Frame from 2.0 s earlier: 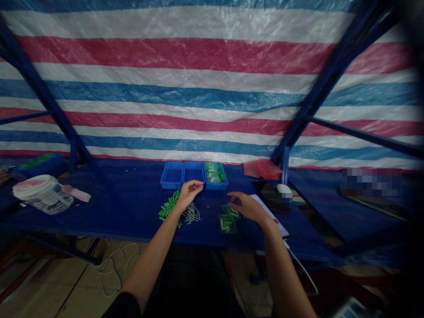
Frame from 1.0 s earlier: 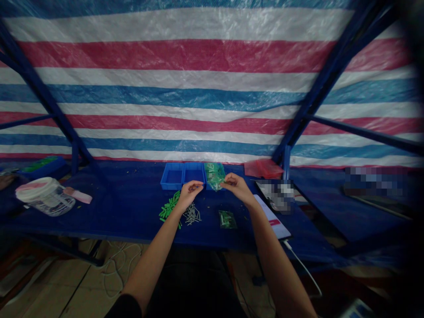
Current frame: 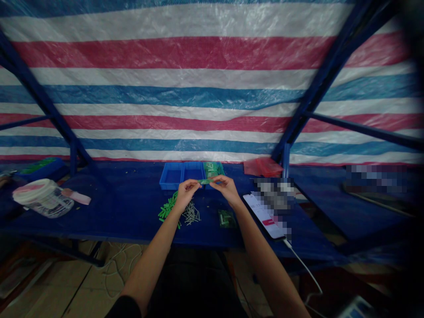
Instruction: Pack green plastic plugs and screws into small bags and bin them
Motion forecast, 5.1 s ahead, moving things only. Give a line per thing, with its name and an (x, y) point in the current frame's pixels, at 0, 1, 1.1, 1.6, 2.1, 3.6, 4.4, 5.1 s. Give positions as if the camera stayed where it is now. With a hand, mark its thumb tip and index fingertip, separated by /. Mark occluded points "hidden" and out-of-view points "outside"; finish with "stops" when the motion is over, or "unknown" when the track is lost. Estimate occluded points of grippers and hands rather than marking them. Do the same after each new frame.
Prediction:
small clear bag of green plugs and screws: (206, 182) (207, 185) (206, 186) (223, 175) (220, 173) hidden hidden hidden
small clear bag of green plugs and screws: (227, 219) (227, 219) (227, 219) (227, 219) (227, 219) (225, 215) (207, 178) (205, 183)
right hand: (210, 183)/(212, 182) (212, 179)/(210, 181) (211, 180)/(210, 181) (230, 171)/(230, 172) (225, 168)/(225, 169) (225, 214)/(225, 207) (212, 175)/(212, 173) (210, 180)/(211, 179)

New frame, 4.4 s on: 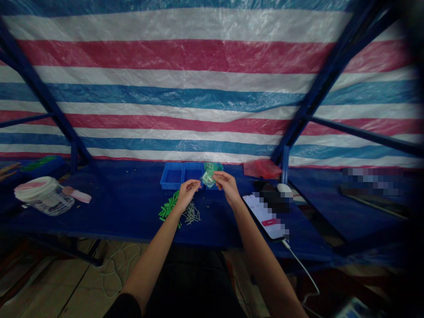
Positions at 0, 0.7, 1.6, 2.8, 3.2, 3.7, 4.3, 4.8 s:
small clear bag of green plugs and screws: (209, 178) (206, 183) (206, 181) (222, 176) (222, 175) (218, 176) (216, 176) (214, 176)
right hand: (213, 176)/(213, 173) (211, 181)/(211, 179) (213, 180)/(208, 177) (227, 178)/(225, 171) (228, 177)/(226, 171) (225, 179)/(221, 174) (220, 179)/(219, 176) (220, 178)/(219, 175)

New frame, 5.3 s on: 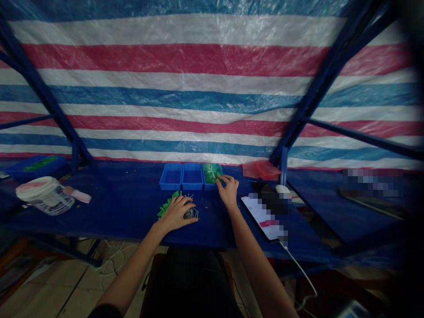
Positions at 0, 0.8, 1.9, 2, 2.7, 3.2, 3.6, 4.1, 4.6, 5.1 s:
silver screw: hidden hidden hidden hidden hidden hidden hidden (199, 194) (187, 179) (185, 178)
left hand: (197, 220)/(197, 207) (198, 205)/(199, 202) (193, 183)/(192, 180) (192, 183)/(192, 180) (192, 185)/(191, 177) (195, 195)/(196, 191) (198, 202)/(199, 202) (198, 194)/(200, 196) (187, 182)/(187, 181) (185, 181)/(185, 180)

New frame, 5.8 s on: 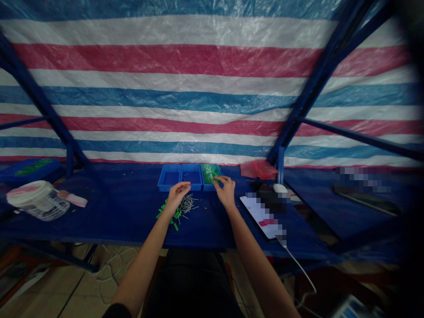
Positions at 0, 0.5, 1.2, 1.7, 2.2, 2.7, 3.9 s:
silver screw: hidden hidden (198, 199) (191, 186) (188, 181) hidden hidden
left hand: (189, 187)/(190, 183) (196, 207)/(195, 206) (197, 199)/(197, 200) (189, 186)/(190, 186) (184, 183)/(186, 180) (186, 184)/(187, 179) (190, 192)/(189, 194)

